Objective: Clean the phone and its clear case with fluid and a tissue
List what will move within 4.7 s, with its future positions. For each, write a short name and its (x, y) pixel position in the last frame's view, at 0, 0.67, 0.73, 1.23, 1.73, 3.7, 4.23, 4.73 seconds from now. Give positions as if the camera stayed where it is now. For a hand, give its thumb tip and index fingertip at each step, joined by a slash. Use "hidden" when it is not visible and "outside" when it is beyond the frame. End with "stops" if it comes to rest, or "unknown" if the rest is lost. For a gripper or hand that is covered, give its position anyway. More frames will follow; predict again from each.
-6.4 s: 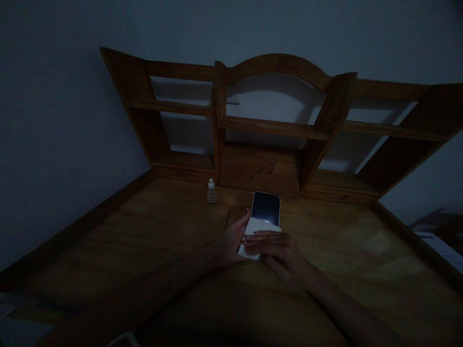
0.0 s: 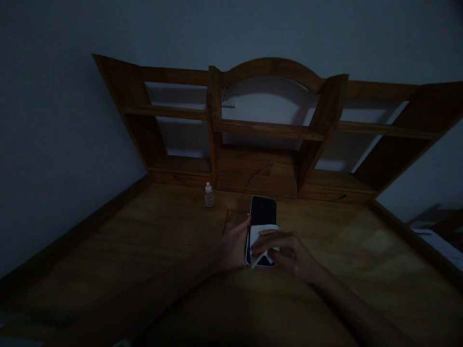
white smartphone: (262, 229) (264, 233) (265, 236) (266, 244) (267, 248) (231, 234) (253, 228) (263, 238)
white tissue: (263, 241) (289, 220) (290, 215) (297, 209) (277, 210) (284, 217) (286, 215) (289, 213)
left hand: (253, 216)/(275, 231) (263, 247)/(268, 221) (263, 247)/(268, 222) (266, 254)/(272, 234) (267, 258)/(274, 229) (234, 213)/(252, 222) (244, 215)/(259, 218) (255, 225)/(264, 225)
right hand: (267, 251)/(255, 253) (297, 215)/(290, 213) (298, 214)/(292, 212) (307, 210)/(308, 197) (271, 232)/(260, 215) (285, 213)/(286, 210) unknown

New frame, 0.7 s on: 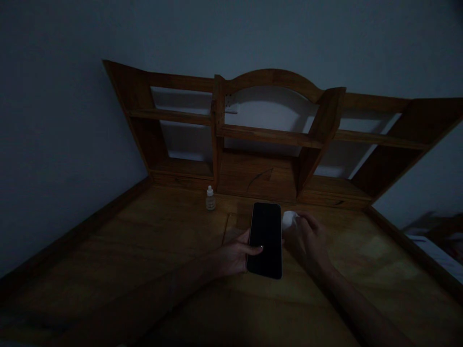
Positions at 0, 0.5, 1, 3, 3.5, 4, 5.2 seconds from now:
white smartphone: (265, 240) (266, 248) (267, 252) (232, 237) (254, 232) (264, 242) (265, 245)
white tissue: (289, 220) (296, 213) (278, 214) (283, 221) (286, 219) (288, 217) (275, 217)
left hand: (264, 251)/(269, 226) (266, 258)/(272, 238) (267, 262)/(274, 234) (235, 217)/(252, 226) (245, 219)/(260, 222) (256, 229)/(264, 229) (264, 271)/(269, 238)
right hand: (297, 219)/(291, 217) (306, 215)/(307, 202) (272, 236)/(261, 219) (285, 217)/(285, 214) unknown

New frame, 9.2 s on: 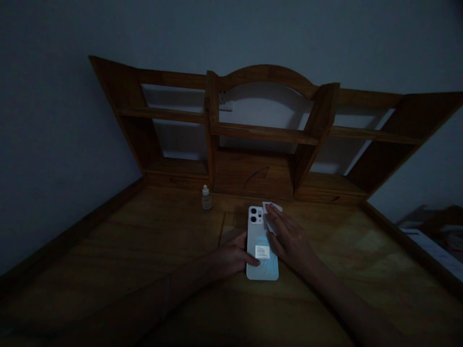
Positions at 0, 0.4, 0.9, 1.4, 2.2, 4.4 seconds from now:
white tissue: (271, 217) (271, 216) (271, 216) (271, 217) (271, 216) (268, 231)
left hand: (259, 267)/(266, 232) (259, 266)/(266, 233) (260, 267)/(266, 231) (259, 266)/(266, 232) (259, 266)/(264, 233) (255, 231)/(264, 234)
right hand: (272, 233)/(264, 214) (271, 233)/(264, 215) (273, 234)/(264, 215) (273, 234)/(263, 214) (271, 233)/(262, 211) (263, 257)/(252, 240)

